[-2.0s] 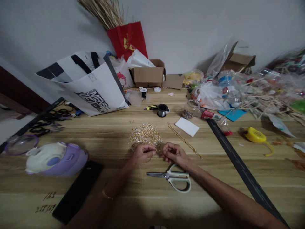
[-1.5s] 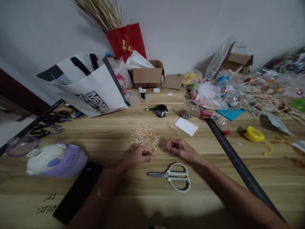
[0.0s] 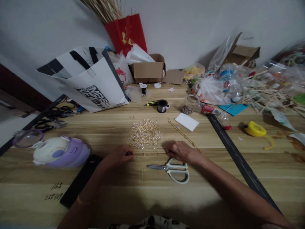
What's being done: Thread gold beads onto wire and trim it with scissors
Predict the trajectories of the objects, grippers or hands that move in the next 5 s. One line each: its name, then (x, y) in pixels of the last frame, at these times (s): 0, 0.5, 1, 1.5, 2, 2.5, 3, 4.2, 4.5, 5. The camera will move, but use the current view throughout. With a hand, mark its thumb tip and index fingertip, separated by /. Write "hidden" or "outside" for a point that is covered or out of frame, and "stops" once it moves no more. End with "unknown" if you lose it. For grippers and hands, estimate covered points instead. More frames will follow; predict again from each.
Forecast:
thin wire strung with gold beads: (150, 153) (148, 153) (148, 153) (147, 152) (145, 152) (144, 153) (144, 153) (143, 152) (143, 151) (142, 148)
left hand: (133, 157)/(132, 160) (130, 154)/(131, 155) (127, 154)/(130, 153) (126, 150)/(124, 152) (123, 151)/(122, 152) (120, 150)/(123, 149) (118, 148)/(122, 148) (118, 147)/(120, 148) (117, 146)/(119, 146) (117, 142)/(116, 143)

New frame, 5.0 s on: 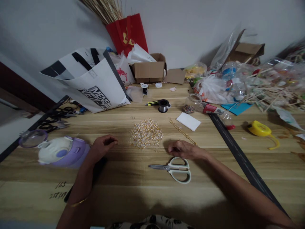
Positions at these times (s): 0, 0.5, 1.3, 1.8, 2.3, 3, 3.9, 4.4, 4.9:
thin wire strung with gold beads: (144, 148) (143, 147) (139, 146) (136, 150) (121, 145) (125, 152) (122, 149) (117, 136) (99, 112)
left hand: (119, 142)/(117, 143) (118, 138)/(116, 138) (117, 128)/(115, 126) (117, 125)/(116, 125) (97, 118)/(96, 117) (116, 144)/(116, 144) (120, 145)/(126, 144) (116, 133)/(116, 126) (98, 112)/(101, 107)
right hand: (172, 154)/(172, 156) (172, 153)/(172, 155) (163, 159)/(164, 162) (152, 164)/(151, 164) (148, 167)/(147, 163) (145, 176)/(144, 172) (129, 153)/(128, 153) (117, 135)/(118, 136) (98, 115)/(99, 116)

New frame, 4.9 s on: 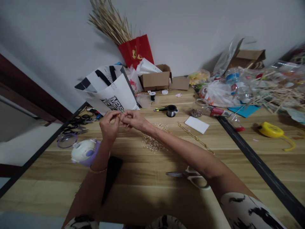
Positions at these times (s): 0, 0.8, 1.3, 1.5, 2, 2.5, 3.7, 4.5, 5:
thin wire strung with gold beads: (121, 117) (130, 114) (135, 117) (138, 128) (152, 159) (155, 159) (154, 157) (158, 159) (155, 157)
left hand: (120, 117)/(122, 113) (123, 118)/(123, 116) (121, 117)/(124, 120) (124, 127)/(125, 130) (143, 161)/(145, 164) (142, 160)/(143, 162) (134, 154)/(134, 156) (165, 158)/(166, 161) (175, 162)/(180, 154)
right hand: (121, 120)/(122, 120) (134, 116)/(136, 117) (141, 117)/(143, 118) (148, 124)/(150, 125) (173, 159)/(174, 160) (178, 159)/(180, 162) (177, 160)/(176, 162) (178, 160)/(177, 162) (179, 160)/(177, 162)

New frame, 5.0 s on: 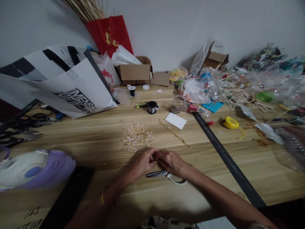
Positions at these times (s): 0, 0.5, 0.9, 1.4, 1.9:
left hand: (155, 163)/(159, 154) (154, 160)/(155, 162) stops
right hand: (159, 160)/(156, 162) (159, 160)/(155, 158) (158, 158)/(156, 158) (160, 145)/(160, 145) (154, 131)/(154, 132)

